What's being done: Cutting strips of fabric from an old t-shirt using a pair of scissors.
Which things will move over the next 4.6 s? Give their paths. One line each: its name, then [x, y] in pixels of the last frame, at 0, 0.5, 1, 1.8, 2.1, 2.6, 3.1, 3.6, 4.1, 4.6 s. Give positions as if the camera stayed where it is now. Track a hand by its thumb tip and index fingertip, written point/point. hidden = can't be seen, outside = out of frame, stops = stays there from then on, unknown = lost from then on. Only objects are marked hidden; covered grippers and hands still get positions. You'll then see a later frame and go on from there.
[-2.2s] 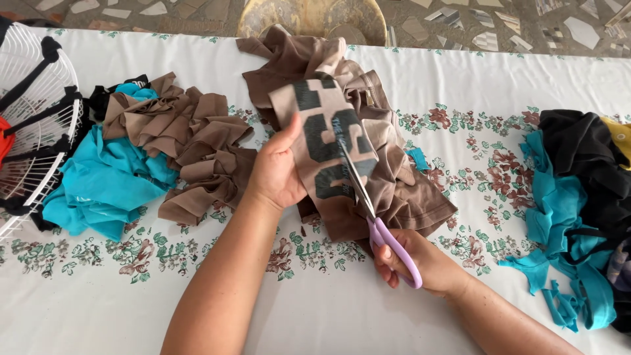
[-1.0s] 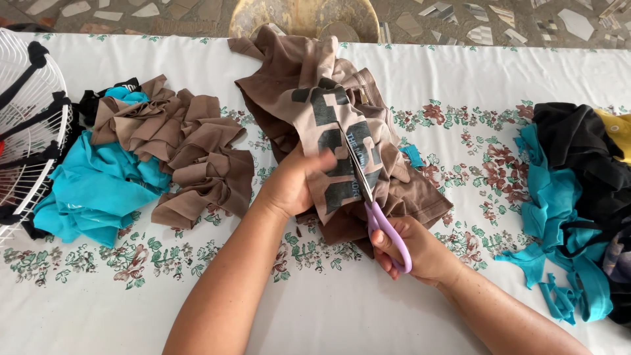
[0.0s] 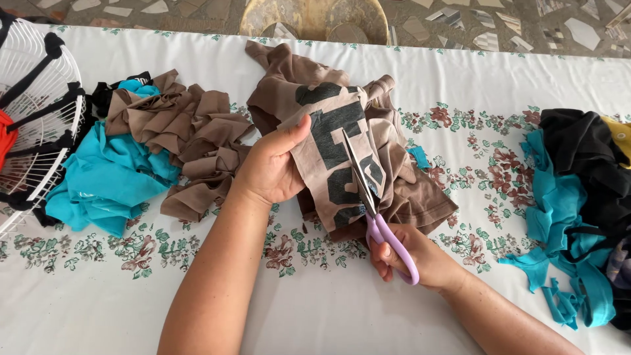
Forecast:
purple-handled scissors: [373, 210] [373, 205] [370, 202] [372, 200] [372, 202] [377, 198] stops
left hand: [307, 123]/[341, 112] [314, 171]/[334, 146] [338, 170]/[342, 145] [355, 171]/[349, 115] [332, 153]/[325, 109] [356, 175]/[352, 125] [350, 165]/[338, 103] [335, 129]/[334, 104] [360, 169]/[354, 129] [362, 178]/[357, 133]
right hand: [377, 250]/[379, 260] [383, 242]/[380, 258] [378, 238]/[387, 259] [375, 234]/[385, 257] [377, 237]/[386, 259] [383, 229]/[382, 251] [383, 230]/[384, 253] [378, 233]/[388, 253] [389, 226]/[379, 246] [384, 232]/[387, 252]

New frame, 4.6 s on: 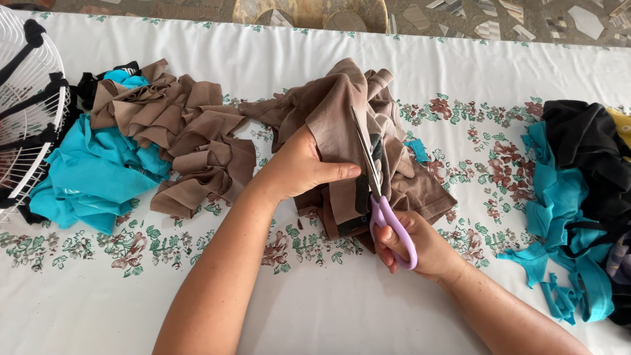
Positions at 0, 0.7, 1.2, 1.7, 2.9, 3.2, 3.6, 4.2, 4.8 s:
purple-handled scissors: [377, 193] [378, 190] [377, 195] [375, 191] [385, 184] [386, 186] [376, 189] [389, 194] [386, 202]
left hand: [360, 175]/[356, 128] [357, 162]/[351, 121] [350, 155]/[332, 114] [345, 128]/[347, 127] [387, 175]/[349, 175] [380, 179]/[348, 179] [334, 108]/[349, 117] [372, 171]/[369, 154] [354, 163]/[352, 126]
right hand: [381, 231]/[385, 250] [384, 227]/[384, 248] [383, 229]/[379, 249] [378, 225]/[385, 249] [403, 217]/[372, 233] [400, 220]/[376, 238] [383, 226]/[383, 248] [421, 231]/[375, 243] [417, 242]/[390, 261]

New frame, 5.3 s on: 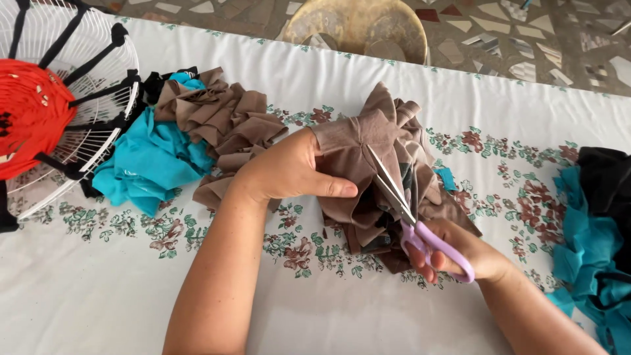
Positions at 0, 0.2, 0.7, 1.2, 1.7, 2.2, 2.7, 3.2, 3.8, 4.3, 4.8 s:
purple-handled scissors: [408, 219] [405, 228] [410, 228] [416, 240] [419, 241] [415, 237] [407, 239] [466, 170] [480, 91] [522, 142] [492, 91]
brown printed t-shirt: [385, 168] [387, 170] [387, 172] [385, 174] [382, 175] [382, 175] [381, 176] [388, 175] [397, 177] [402, 174] [410, 194]
brown printed fabric strip: hidden hidden hidden hidden hidden hidden hidden [358, 231] [265, 134] [280, 130] [247, 131]
left hand: [358, 200]/[374, 144] [352, 214]/[372, 157] [356, 231]/[357, 210] [347, 256]/[342, 237] [337, 252]/[340, 236] [341, 248]/[347, 234] [347, 255]/[354, 243] [352, 214]/[318, 192] [314, 156]/[305, 115] [283, 120]/[284, 119] [401, 128]/[409, 147]
right hand: [438, 258]/[420, 267] [426, 271]/[429, 275] [456, 261]/[428, 269] [472, 279]/[428, 269] [454, 275]/[448, 270] [449, 276]/[442, 268] [459, 284]/[428, 275] [406, 225]/[422, 197] [420, 131]/[450, 120] [452, 167]/[471, 165] [426, 147]/[443, 132]

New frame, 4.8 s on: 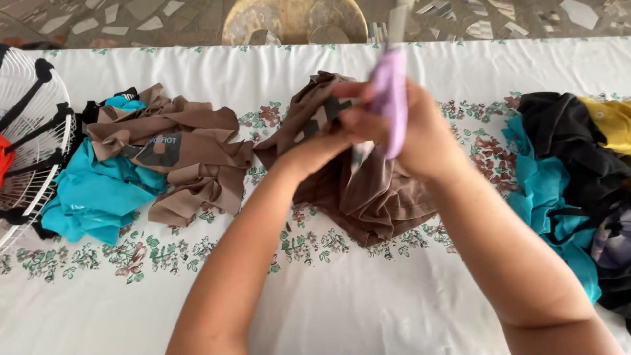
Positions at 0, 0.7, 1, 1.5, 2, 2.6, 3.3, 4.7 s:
purple-handled scissors: [393, 57] [417, 133] [388, 171] [411, 97] [403, 129] [431, 119] [424, 122] [360, 243]
brown printed t-shirt: [355, 173] [341, 156] [309, 125] [296, 112] [341, 124] [350, 122] [348, 121] [327, 116]
left hand: [340, 109]/[358, 127] [335, 192]/[315, 159] [315, 117]/[289, 98] [269, 124]/[271, 123] [326, 113]/[337, 124] [307, 112]/[325, 107] [335, 111]/[385, 137] [255, 90]/[316, 89]
right hand: [345, 123]/[362, 106] [392, 177]/[409, 164] [374, 207]/[380, 190] [364, 141]/[380, 133] [368, 164]/[388, 156] [388, 148]/[412, 138] [385, 165]/[394, 154] [384, 274]/[369, 287]

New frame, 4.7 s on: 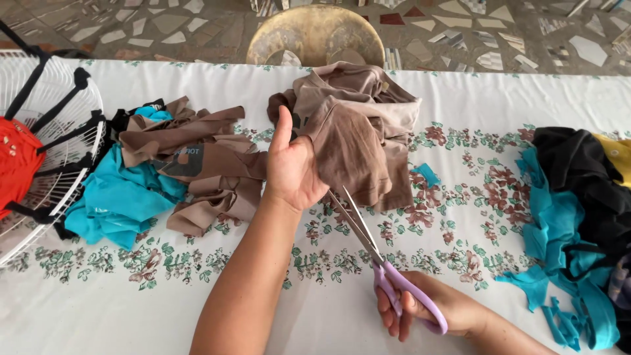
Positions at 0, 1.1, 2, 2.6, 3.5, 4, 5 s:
purple-handled scissors: [380, 261] [386, 255] [385, 246] [385, 238] [455, 197] [429, 210] [393, 239]
left hand: [286, 104]/[347, 107] [312, 110]/[352, 108] [332, 117]/[378, 122] [341, 124]/[382, 125] [308, 116]/[364, 118] [338, 121]/[366, 123] [343, 154]/[369, 142]
right hand: [405, 296]/[387, 307] [400, 294]/[395, 300] [402, 283]/[396, 297] [403, 272]/[397, 292] [416, 238]/[417, 239] [425, 253]/[405, 255] [407, 280]/[387, 290]

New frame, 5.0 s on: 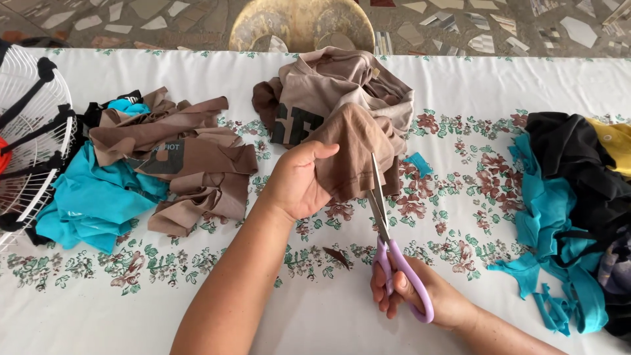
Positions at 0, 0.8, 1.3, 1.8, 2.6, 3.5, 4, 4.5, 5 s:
purple-handled scissors: [385, 236] [387, 233] [383, 235] [384, 238] [387, 234] [391, 231] [389, 229] [394, 224] [395, 223]
left hand: [330, 151]/[357, 137] [323, 152]/[342, 142] [317, 149]/[337, 141] [314, 149]/[341, 134] [340, 184]/[347, 143] [352, 208]/[366, 159] [343, 157]/[357, 147] [366, 198]/[362, 176] [368, 191]/[366, 165]
right hand: [399, 277]/[379, 287] [402, 266]/[384, 282] [395, 276]/[385, 288] [389, 278]/[392, 291] [396, 275]/[392, 285] [407, 270]/[397, 287] [390, 265]/[399, 282] [399, 266]/[395, 273] [403, 262]/[396, 272]

